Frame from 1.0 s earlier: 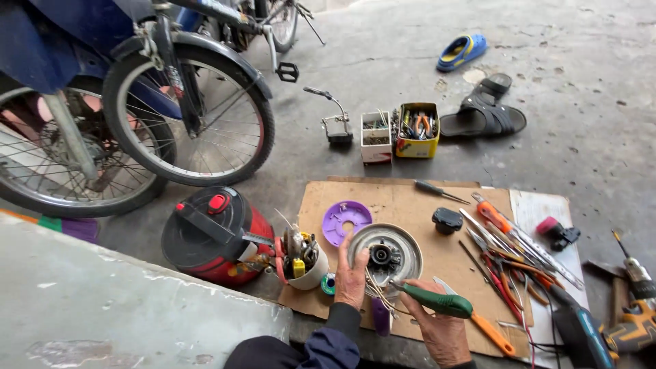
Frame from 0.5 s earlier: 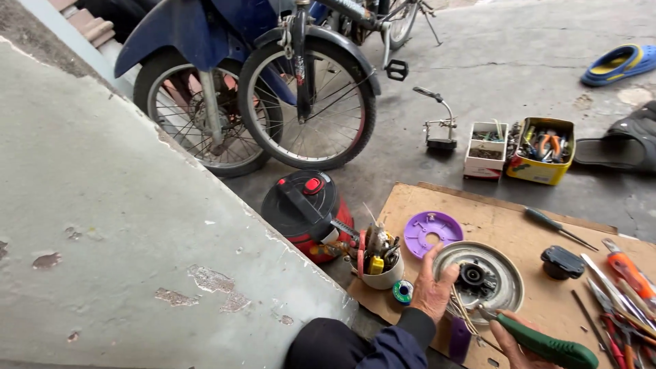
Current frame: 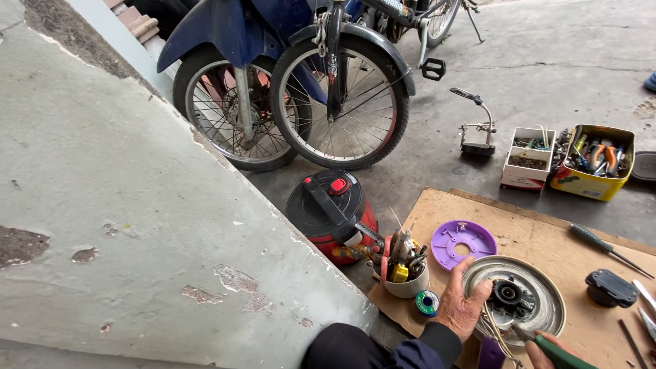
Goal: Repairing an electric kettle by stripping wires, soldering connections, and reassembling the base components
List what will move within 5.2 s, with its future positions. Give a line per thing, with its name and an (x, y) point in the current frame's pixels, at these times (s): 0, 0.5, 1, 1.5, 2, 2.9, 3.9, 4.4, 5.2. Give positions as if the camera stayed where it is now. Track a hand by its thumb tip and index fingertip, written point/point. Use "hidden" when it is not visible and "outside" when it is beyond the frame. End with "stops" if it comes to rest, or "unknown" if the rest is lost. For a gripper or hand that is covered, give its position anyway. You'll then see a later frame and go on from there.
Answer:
white and purple electric kettle: (511, 300) (512, 299) (513, 305) (512, 300) (518, 293) (516, 298) (509, 329) (506, 352) (513, 347)
green utility knife: (556, 354) (565, 362) outside (579, 367) (593, 364) outside outside outside outside
left hand: (486, 286)/(472, 258) (487, 285)/(471, 257) (492, 287)/(477, 260) (492, 282)/(478, 255) (504, 274)/(489, 246) (493, 271)/(478, 255) (473, 343)/(450, 303) outside/(447, 334) (483, 298)/(483, 283)

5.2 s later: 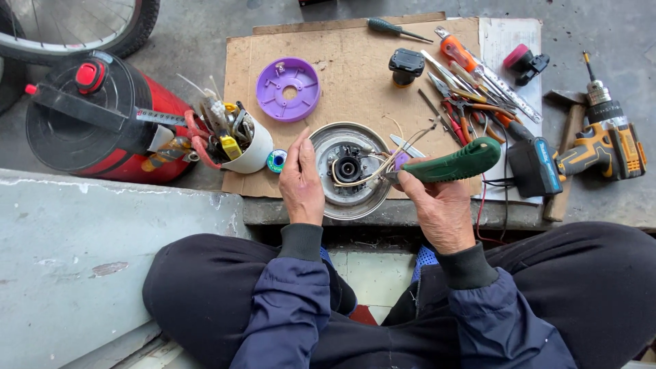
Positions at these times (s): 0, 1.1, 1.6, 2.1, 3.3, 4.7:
green utility knife: (447, 167) (429, 181) (430, 173) (429, 172) (450, 170) (482, 178)
left hand: (308, 141)/(308, 127) (303, 140)/(306, 126) (303, 140)/(305, 126) (302, 141)/(306, 127) (304, 151)/(307, 137) (394, 178)/(392, 152)
right hand: (401, 178)/(407, 167) (388, 183)/(397, 169) (387, 179)/(394, 169) (389, 178)/(397, 167) (398, 175)/(402, 165) (441, 170)/(446, 170)

